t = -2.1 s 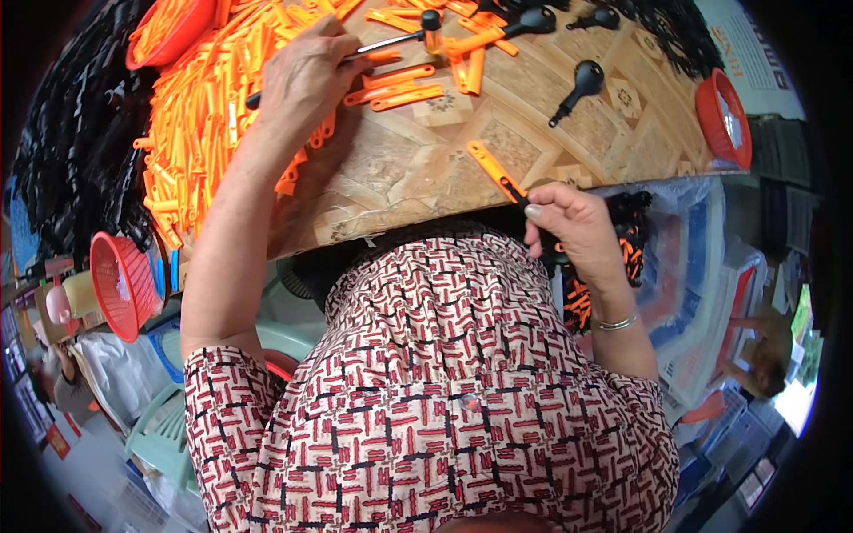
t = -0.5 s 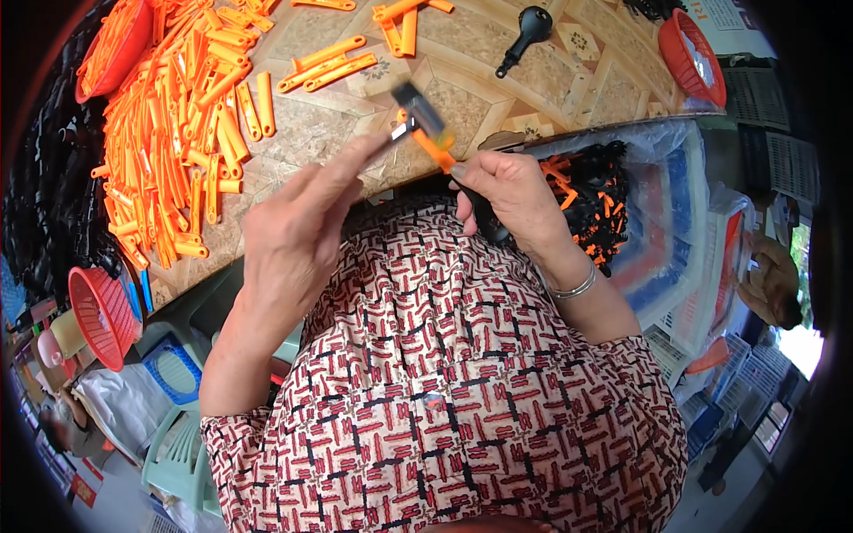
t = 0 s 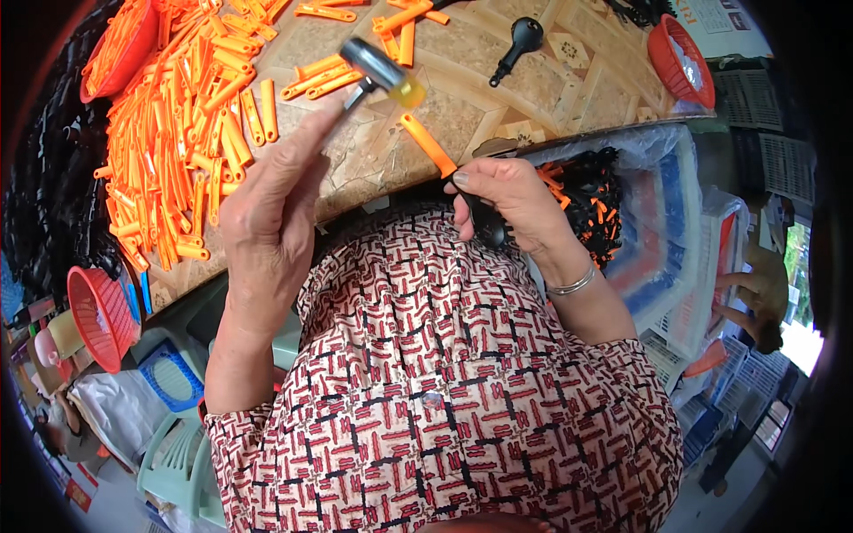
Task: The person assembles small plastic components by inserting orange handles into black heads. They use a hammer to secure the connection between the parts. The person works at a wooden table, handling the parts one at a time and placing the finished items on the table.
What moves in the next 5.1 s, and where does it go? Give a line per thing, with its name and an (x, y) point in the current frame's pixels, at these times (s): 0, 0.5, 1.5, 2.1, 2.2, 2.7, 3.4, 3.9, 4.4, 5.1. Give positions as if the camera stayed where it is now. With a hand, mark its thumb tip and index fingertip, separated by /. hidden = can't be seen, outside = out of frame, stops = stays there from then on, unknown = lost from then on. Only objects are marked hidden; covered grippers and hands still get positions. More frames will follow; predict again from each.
small hammer with yellow and black tips: (349, 104) (332, 110) (328, 80) (399, 131) (409, 134) (423, 127) (383, 91) (380, 175) (241, 123) (249, 103)
black utensil head with orange handle: outside outside (449, 168) (447, 176) (451, 179) (455, 179) (449, 179) (444, 184) hidden hidden
orange handle half: (336, 84) (336, 84) (353, 75) (427, 155) (430, 165) (433, 162) (418, 151) (414, 153) hidden hidden
left hand: (319, 164)/(330, 106) (334, 156)/(337, 128) (330, 92)/(319, 80) (394, 154)/(394, 140) (399, 162)/(399, 146) (410, 143)/(407, 128) (364, 148)/(376, 96) (340, 215)/(365, 175) (251, 164)/(234, 129) (265, 126)/(253, 112)
right hand: (457, 175)/(451, 194) (538, 42)/(533, 35) (466, 188)/(457, 199) (457, 184)/(449, 198) (457, 182)/(448, 194) (456, 181)/(449, 196) (444, 172)/(449, 204) (439, 175)/(435, 198) (593, 155)/(598, 151) outside

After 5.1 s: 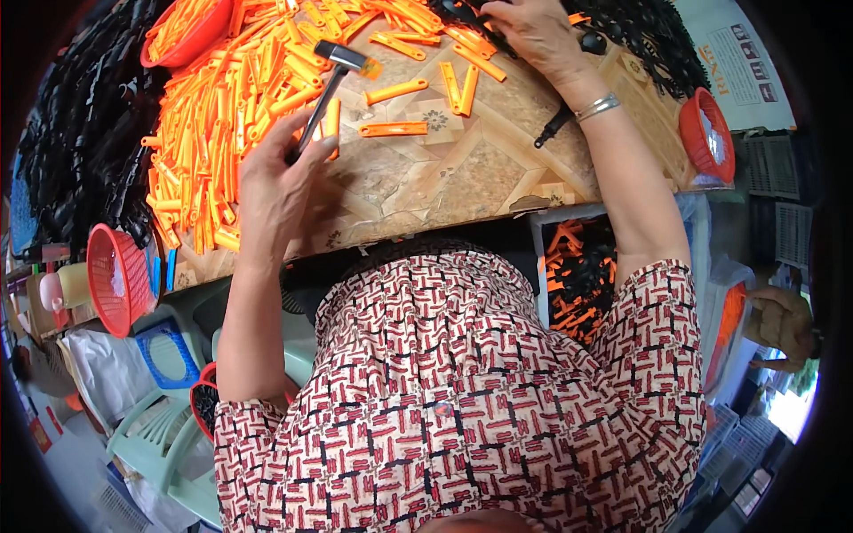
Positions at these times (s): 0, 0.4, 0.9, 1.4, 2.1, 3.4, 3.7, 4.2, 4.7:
small hammer with yellow and black tips: (317, 113) (408, 75) (388, 91) (436, 138) (394, 66) (385, 176) (398, 194) (418, 205) (368, 126)
black plastic spoon head: hidden (556, 84) (514, 186) (487, 214) (492, 204) (477, 249) (478, 255) (444, 226) (507, 243)
orange handle half: (396, 91) (396, 91) (396, 91) (396, 91) (396, 77) (430, 229) (433, 226) (440, 224) (473, 178)
orange handle half: (393, 129) (393, 129) (393, 129) (458, 159) (417, 171) stops
left hand: (329, 140)/(318, 122) (409, 88)/(396, 76) (387, 115)/(381, 96) (445, 164)/(435, 150) (393, 80)/(380, 69) (405, 209)/(394, 178) (401, 223)/(398, 194) (415, 220)/(399, 207) (380, 158)/(370, 136)
right hand: (494, 18)/(490, 12) (564, 47)/(544, 47) (518, 198)/(500, 191) (482, 225)/(477, 241) (486, 212)/(485, 211) (458, 220)/(434, 245) (454, 224)/(433, 247) (441, 232)/(444, 237) (501, 230)/(493, 245)

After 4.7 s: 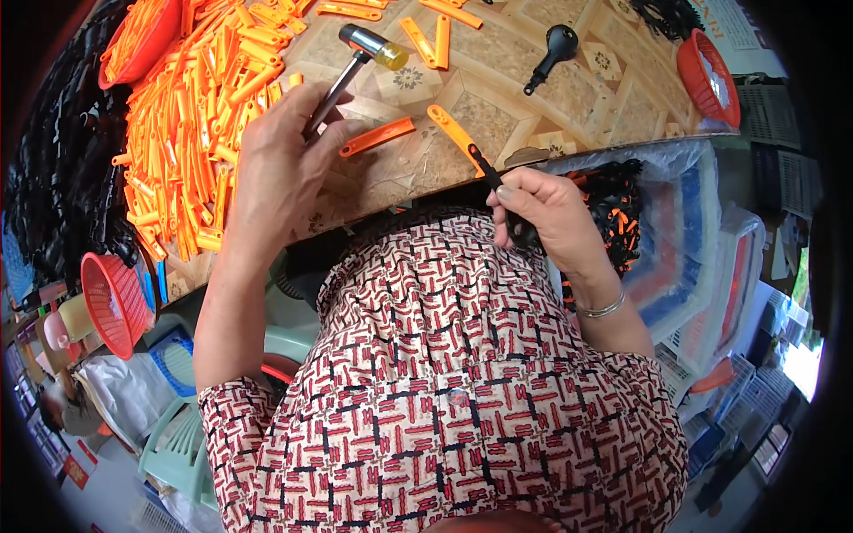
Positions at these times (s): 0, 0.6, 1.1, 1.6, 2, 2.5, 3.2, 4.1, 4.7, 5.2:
small hammer with yellow and black tips: (333, 96) (415, 123) (447, 144) (445, 140) (459, 143) (395, 136) (399, 177) (322, 132) (313, 126) (312, 132)
black plastic spoon head: (507, 203) (483, 200) (483, 210) (487, 215) (491, 225) (487, 224) (485, 222) hidden hidden hidden
orange handle half: (456, 135) (459, 154) (472, 176) (470, 177) (469, 178) (451, 162) (458, 172) hidden hidden hidden
orange handle half: (377, 136) (435, 141) (454, 173) (455, 174) (459, 174) (443, 151) (448, 161) hidden hidden hidden
bunch of orange handle halves: hidden hidden hidden hidden hidden hidden hidden (442, 42) (304, 18) (317, 52)
left hand: (352, 128)/(338, 107) (420, 155)/(402, 142) (434, 166)/(443, 140) (442, 159)/(448, 135) (447, 156)/(450, 133) (385, 168)/(401, 125) (389, 209)/(408, 163) (330, 159)/(329, 128) (325, 152)/(329, 130) (328, 150)/(333, 131)
right hand: (499, 189)/(491, 207) (476, 198)/(462, 207) (472, 202)/(474, 226) (476, 196)/(458, 208) (472, 191)/(458, 211) (465, 186)/(460, 215) (465, 184)/(449, 203) (501, 58)/(506, 44) (308, 68)/(309, 29) outside

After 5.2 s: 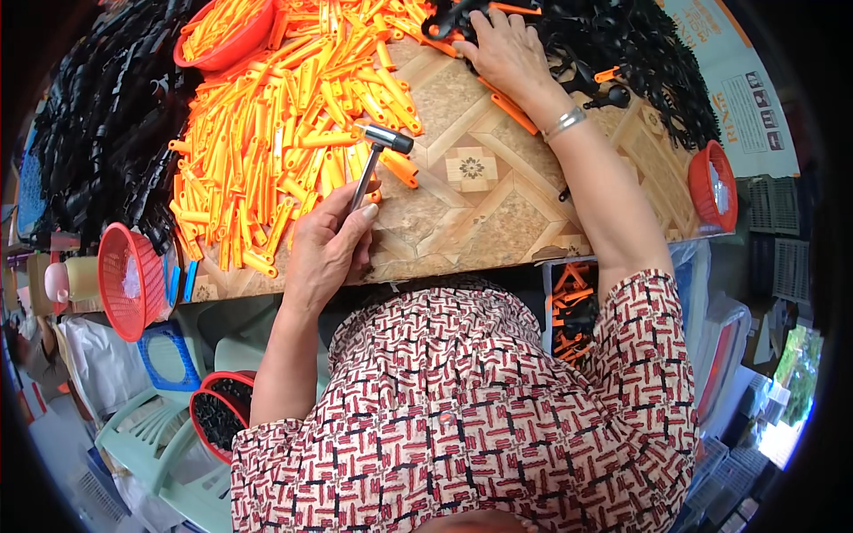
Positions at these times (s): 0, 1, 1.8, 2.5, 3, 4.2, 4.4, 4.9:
small hammer with yellow and black tips: (361, 187) (331, 120) (358, 102) (417, 119) (402, 116) (363, 96) (333, 106) (267, 161)
bunch of black utensil heads: (469, 24) (432, 71) (476, 90) stops
black plastic spoon head: hidden hidden (523, 85) (512, 206) (553, 208) (540, 207) (541, 208) (500, 199)
left hand: (373, 207)/(377, 189) (349, 119)/(345, 121) (384, 106)/(379, 98) (421, 129)/(412, 111) (404, 127)/(399, 104) (380, 107)/(370, 89) (350, 124)/(344, 95) (269, 167)/(268, 138)
right hand: (464, 40)/(477, 15) (420, 93)/(438, 69) (506, 82)/(508, 78) (512, 186)/(492, 181) (554, 196)/(537, 189) (538, 202)/(526, 190) (540, 205)/(528, 193) (498, 201)/(487, 190)

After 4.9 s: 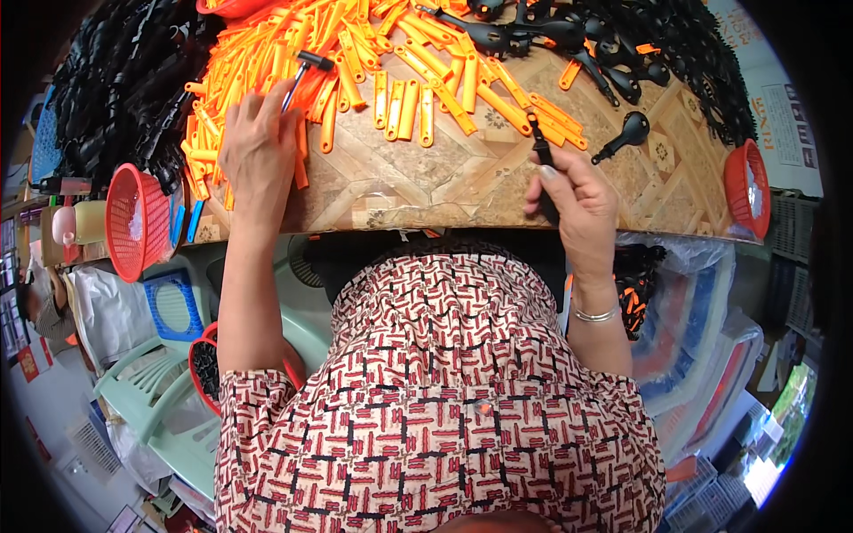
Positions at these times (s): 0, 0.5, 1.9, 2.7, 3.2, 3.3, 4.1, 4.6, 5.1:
small hammer with yellow and black tips: (287, 100) (281, 119) stops
black plastic spoon head: (545, 167) (520, 148) (486, 172) (506, 180) (506, 179) (505, 180) hidden hidden (638, 94)
orange handle half: hidden hidden (470, 160) (462, 164) (490, 173) (489, 175) (498, 191) (600, 181) (620, 73)
orange handle half: hidden hidden hidden (456, 125) (490, 169) (490, 172) (498, 190) (601, 180) (620, 72)
left hand: (291, 111)/(291, 79) (427, 58)/(428, 45) (447, 154)/(458, 140) (454, 97)/(458, 84) (476, 178)/(482, 167) (475, 180)/(484, 168) (466, 191)/(487, 183) (525, 163)/(542, 136) (572, 155)/(585, 115)
right hand: (543, 169)/(532, 155) (514, 144)/(498, 137) (487, 184)/(478, 165) (512, 199)/(521, 174) (511, 197)/(519, 172) (510, 197)/(518, 173) (505, 204)/(513, 190) (611, 208)/(623, 205) (627, 114)/(628, 93)

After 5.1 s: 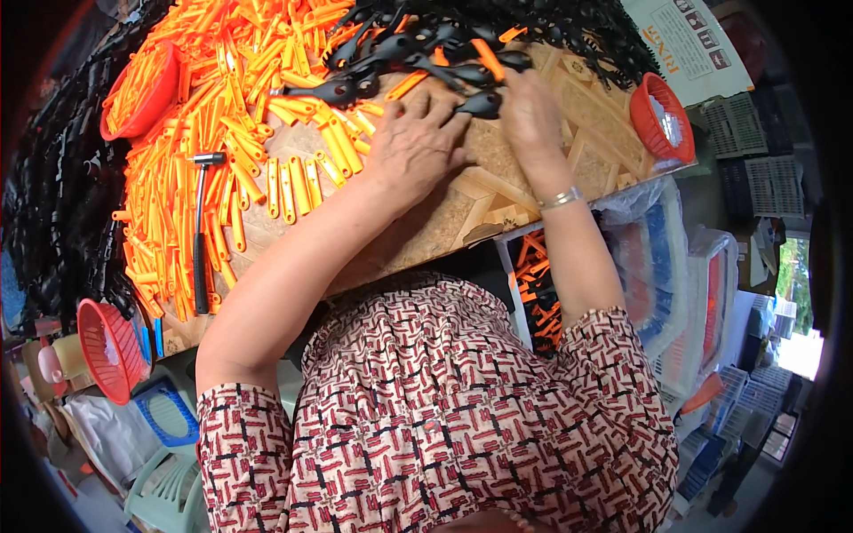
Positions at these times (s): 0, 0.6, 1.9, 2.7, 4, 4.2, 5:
black plastic spoon head: (512, 69) (603, 40) hidden hidden (495, 104) (477, 120) (501, 158)
orange handle half: (488, 59) (585, 27) (363, 25) (486, 31) (443, 42) (413, 73) (460, 142)
orange handle half: (488, 57) (585, 26) (363, 23) (486, 30) (443, 41) (418, 67) (460, 140)
heap of black utensil heads: hidden outside outside (282, 39) (290, 25) (272, 48) (272, 48)
black pasta server head: hidden hidden hidden hidden hidden (371, 46) (377, 96)
left hand: (464, 156)/(464, 114) (455, 154)/(447, 114) (447, 131)/(444, 94) (223, 46)/(243, 36) (277, 23)/(273, 20) (403, 81)/(400, 60) (371, 130)/(361, 107)
right hand: (508, 93)/(502, 74) (598, 48)/(596, 41) outside (517, 59)/(509, 39) (476, 63)/(453, 61) (453, 88)/(428, 80) (496, 154)/(482, 134)

